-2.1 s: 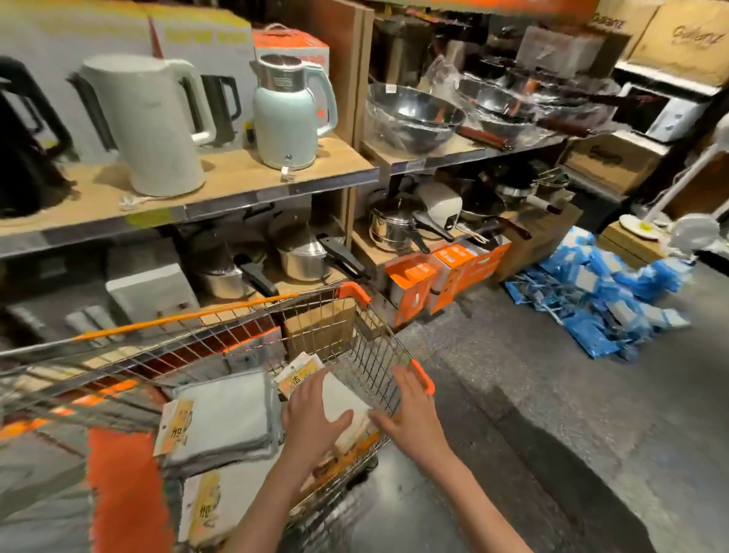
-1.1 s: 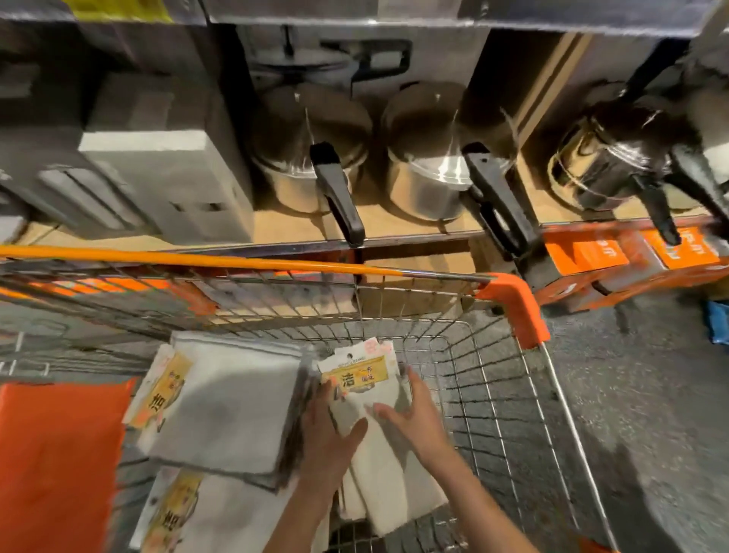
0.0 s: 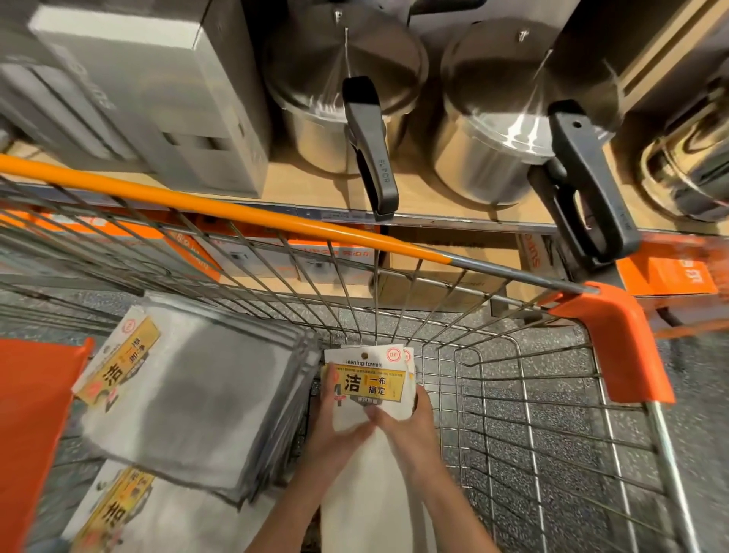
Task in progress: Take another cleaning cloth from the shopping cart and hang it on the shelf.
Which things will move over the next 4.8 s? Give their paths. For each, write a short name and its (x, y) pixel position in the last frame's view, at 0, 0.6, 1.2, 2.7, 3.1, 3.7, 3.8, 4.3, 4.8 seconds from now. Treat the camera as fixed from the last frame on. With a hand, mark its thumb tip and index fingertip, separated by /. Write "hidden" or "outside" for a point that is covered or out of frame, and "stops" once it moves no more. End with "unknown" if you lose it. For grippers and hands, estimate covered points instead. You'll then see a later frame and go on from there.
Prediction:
white cleaning cloth pack: (374, 468) (394, 483) outside hidden hidden hidden hidden hidden hidden
left hand: (384, 419)/(338, 363) (409, 443)/(335, 359) (361, 508)/(223, 333) unknown
right hand: (363, 414)/(391, 383) (384, 416)/(420, 376) (363, 447)/(447, 332) unknown

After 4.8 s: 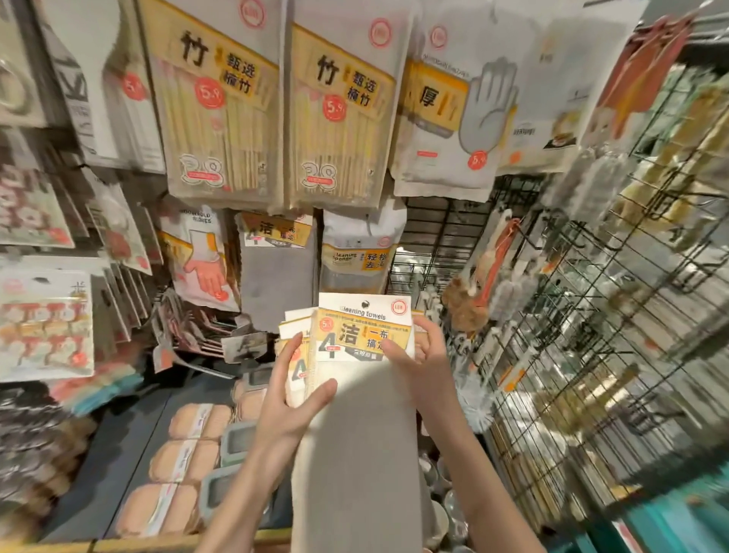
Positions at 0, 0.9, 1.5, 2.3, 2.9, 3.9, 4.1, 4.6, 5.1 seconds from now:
white cleaning cloth pack: (360, 433) (407, 415) (408, 407) (404, 376) (399, 357) (427, 341) stops
white cleaning cloth pack: hidden (387, 359) (391, 346) (403, 350) (396, 360) (390, 404) (395, 408) (416, 403) (408, 406)
white cleaning cloth pack: hidden hidden hidden hidden hidden hidden hidden (320, 437) (330, 425)
left hand: (334, 387)/(308, 336) (322, 355)/(307, 323) (307, 354)/(293, 319) (313, 360)/(296, 327) (312, 365)/(292, 330) (327, 382)/(277, 337) (329, 384)/(280, 338) (332, 383)/(306, 349) (334, 381)/(304, 349)
right hand: (379, 342)/(399, 318) (421, 361)/(423, 335) (419, 359)/(421, 338) (402, 343)/(404, 333) (403, 341)/(404, 320) (337, 362)/(351, 319) (346, 363)/(355, 325) (358, 357)/(368, 312) (384, 363)/(381, 330)

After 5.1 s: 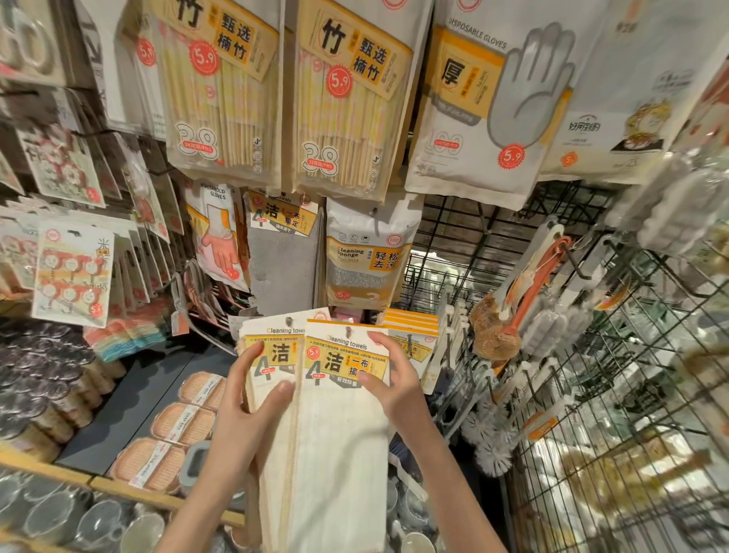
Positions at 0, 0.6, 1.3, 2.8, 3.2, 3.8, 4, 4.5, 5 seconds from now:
white cleaning cloth pack: (339, 439) (389, 430) (408, 388) (391, 379) (391, 379) (391, 379) (391, 379) hidden hidden
white cleaning cloth pack: (273, 433) (294, 413) (300, 409) (288, 433) (278, 436) (333, 444) (368, 444) (399, 423) (401, 393)
white cleaning cloth pack: hidden hidden hidden hidden hidden (263, 428) (280, 424) (287, 421) (288, 415)
left hand: (292, 386)/(267, 343) (280, 378)/(259, 336) (281, 376)/(258, 335) (272, 390)/(228, 336) (263, 391)/(231, 339) (275, 386)/(241, 336) (271, 392)/(247, 338) (273, 385)/(250, 337) (271, 380)/(252, 334)
right hand: (363, 377)/(368, 339) (416, 381)/(421, 353) (412, 373)/(412, 353) (298, 371)/(321, 321) (303, 372)/(331, 315) (363, 386)/(356, 353) (396, 393)/(393, 364) (426, 383)/(426, 358) (417, 381)/(408, 351)

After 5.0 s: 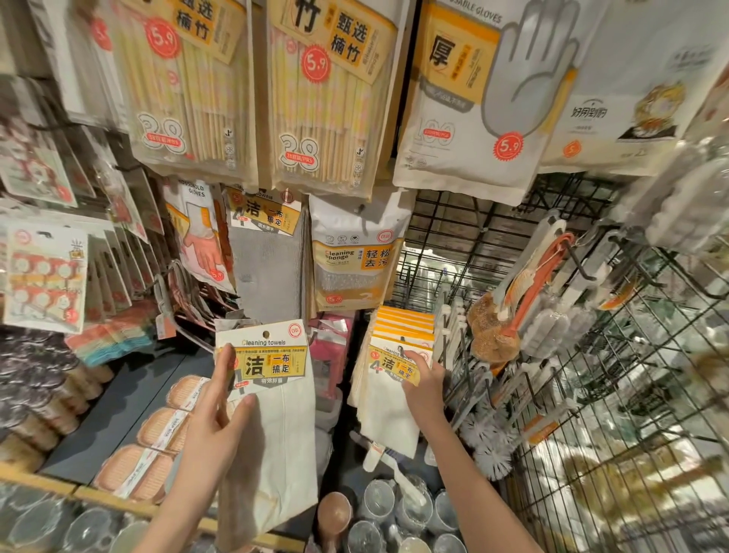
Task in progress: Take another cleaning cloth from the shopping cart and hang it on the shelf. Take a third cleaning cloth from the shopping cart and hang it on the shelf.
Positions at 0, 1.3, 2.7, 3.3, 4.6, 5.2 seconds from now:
white cleaning cloth pack: (394, 399) (407, 385) hidden hidden hidden hidden
white cleaning cloth pack: (268, 431) (302, 446) (394, 406) (394, 383) (393, 395) hidden
left hand: (251, 392)/(228, 344) (287, 400)/(269, 346) (374, 389)/(373, 344) (378, 376)/(382, 329) (273, 416)/(254, 367) outside
right hand: (411, 386)/(402, 354) (329, 369)/(333, 322) (412, 393)/(411, 356) (409, 383)/(418, 339) (277, 415)/(281, 367) outside

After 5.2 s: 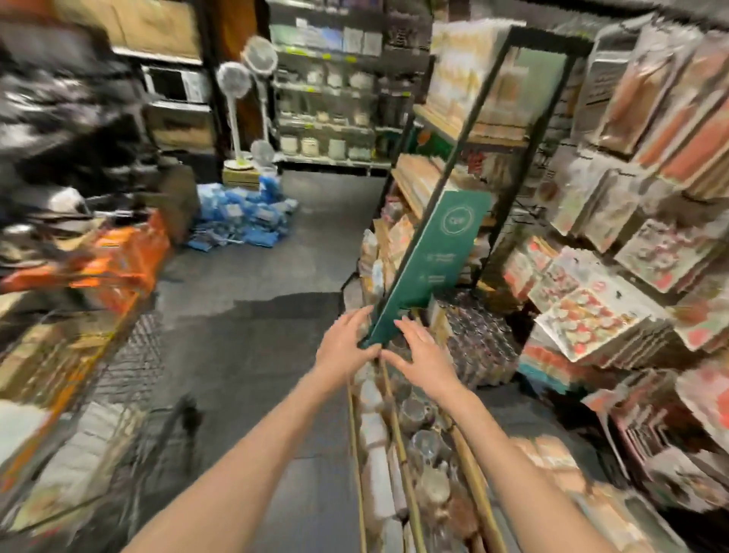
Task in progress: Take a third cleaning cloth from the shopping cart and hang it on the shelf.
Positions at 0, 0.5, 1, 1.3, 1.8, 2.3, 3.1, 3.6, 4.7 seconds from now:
stack of white cleaning cloth packs: (80, 468) (80, 468) (80, 468) (80, 468) (80, 468) (80, 468) (90, 454) stops
left hand: (380, 345)/(370, 305) (212, 289)/(200, 263) (121, 275)/(98, 259) (73, 275)/(40, 265) (28, 383)/outside (28, 466)/outside (60, 485)/(17, 523) (68, 489)/(22, 526) (66, 484)/outside
right hand: (381, 349)/(396, 317) (224, 284)/(238, 259) (140, 268)/(141, 248) (93, 269)/(84, 254) (42, 358)/(24, 352) (32, 418)/(24, 421) (57, 474)/(30, 480) (70, 486)/(45, 493) (63, 481)/(35, 501)

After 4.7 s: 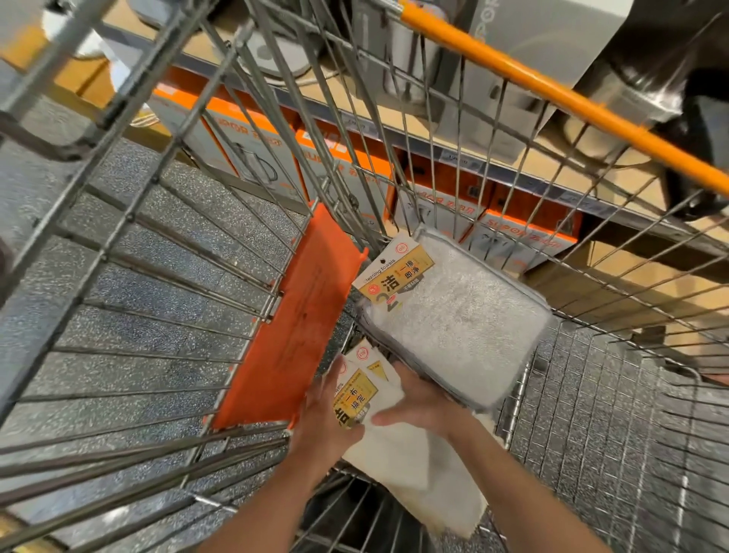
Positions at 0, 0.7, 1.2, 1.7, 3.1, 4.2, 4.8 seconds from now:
stack of white cleaning cloth packs: (404, 447) (408, 464) (439, 492) (626, 547) hidden hidden hidden
left hand: (363, 425)/(336, 351) (362, 442)/(333, 364) (386, 423)/(358, 339) (561, 369)/(455, 141) unknown
right hand: (371, 421)/(377, 368) (375, 448)/(359, 400) (391, 451)/(382, 388) (541, 399)/(538, 315) unknown

